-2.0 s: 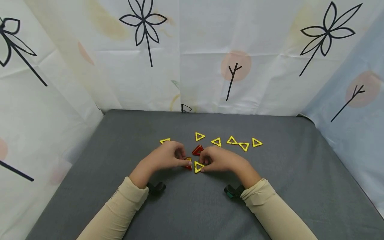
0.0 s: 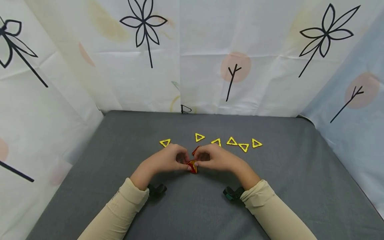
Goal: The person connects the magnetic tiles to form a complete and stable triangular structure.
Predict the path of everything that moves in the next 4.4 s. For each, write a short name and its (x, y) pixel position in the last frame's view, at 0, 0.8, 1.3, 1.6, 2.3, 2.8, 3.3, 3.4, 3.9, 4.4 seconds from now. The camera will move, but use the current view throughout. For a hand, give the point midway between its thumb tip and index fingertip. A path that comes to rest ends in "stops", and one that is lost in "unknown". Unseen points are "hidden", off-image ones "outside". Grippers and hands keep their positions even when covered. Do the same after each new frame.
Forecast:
yellow and red triangle tile: (244, 147) (244, 147) (244, 147) (244, 147) (244, 147) (245, 148) (245, 150) (245, 150) (244, 155) (239, 161)
left hand: (189, 168) (189, 167) (190, 164) (198, 164) (241, 174) (245, 174) (234, 171) (232, 171) stops
right hand: (194, 164) (194, 164) (204, 158) (220, 149) (242, 147) (244, 150) (243, 152) (243, 152) (243, 157) (239, 163)

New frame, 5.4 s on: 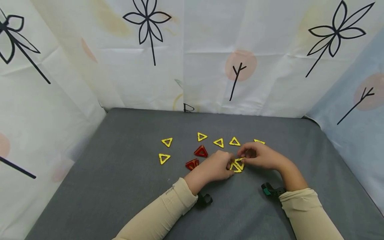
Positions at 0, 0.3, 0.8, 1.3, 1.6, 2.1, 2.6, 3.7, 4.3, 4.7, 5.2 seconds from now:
right hand: (240, 160) (240, 159) (239, 162) (239, 157) (241, 153) (246, 146) (247, 146) (259, 145) (259, 145) (258, 147) (257, 148)

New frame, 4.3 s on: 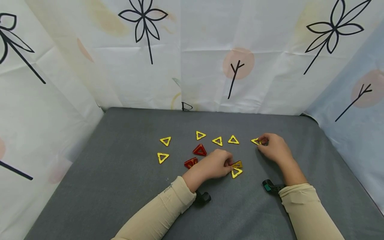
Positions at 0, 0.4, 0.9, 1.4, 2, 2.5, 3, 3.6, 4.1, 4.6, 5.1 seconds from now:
right hand: (258, 143) (257, 145) (256, 146) (256, 147) (256, 146) (254, 145) (254, 144) (254, 144) (252, 141) (244, 141) (231, 141)

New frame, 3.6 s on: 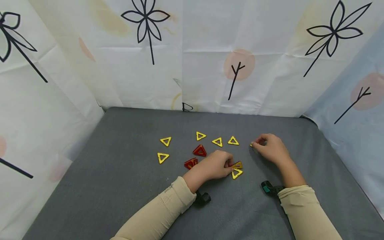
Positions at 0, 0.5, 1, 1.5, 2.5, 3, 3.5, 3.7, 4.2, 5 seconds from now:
yellow and red triangle tile: (236, 173) (234, 174) (235, 174) (235, 174) (235, 174) (231, 167) (231, 165) (230, 165) (232, 167) (235, 165)
yellow and red triangle tile: (238, 165) (236, 166) (236, 166) (236, 165) (235, 165) (230, 158) (229, 157) (230, 157) stops
yellow and red triangle tile: (233, 141) (233, 141) (233, 141) (233, 141) (246, 155) (246, 155) (240, 159) (239, 159) (234, 162) (235, 157)
right hand: (254, 145) (252, 141) (244, 142) (231, 142) (243, 157) (245, 158) (237, 162) (236, 163) (234, 165) (235, 158)

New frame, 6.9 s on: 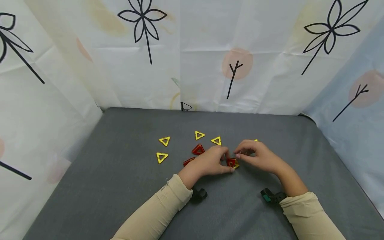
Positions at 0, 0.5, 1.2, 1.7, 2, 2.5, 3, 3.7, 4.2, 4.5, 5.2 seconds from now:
yellow and red triangle tile: (256, 141) (256, 141) (251, 151) (247, 161) (244, 165) (238, 164) (237, 164) stops
right hand: (236, 155) (250, 145) (251, 153) (247, 161) (244, 164) (240, 163) (239, 163) (237, 163) (235, 162) stops

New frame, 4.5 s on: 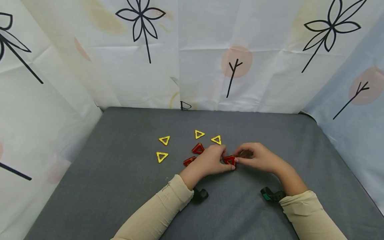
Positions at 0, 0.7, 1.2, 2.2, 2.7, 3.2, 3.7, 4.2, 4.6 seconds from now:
left hand: (229, 164) (230, 164) (229, 165) (230, 165) (230, 165) (229, 165) (223, 153) (189, 143) (163, 149)
right hand: (234, 159) (234, 159) (234, 160) (234, 160) (234, 160) (233, 159) (234, 159) (232, 156) (214, 144)

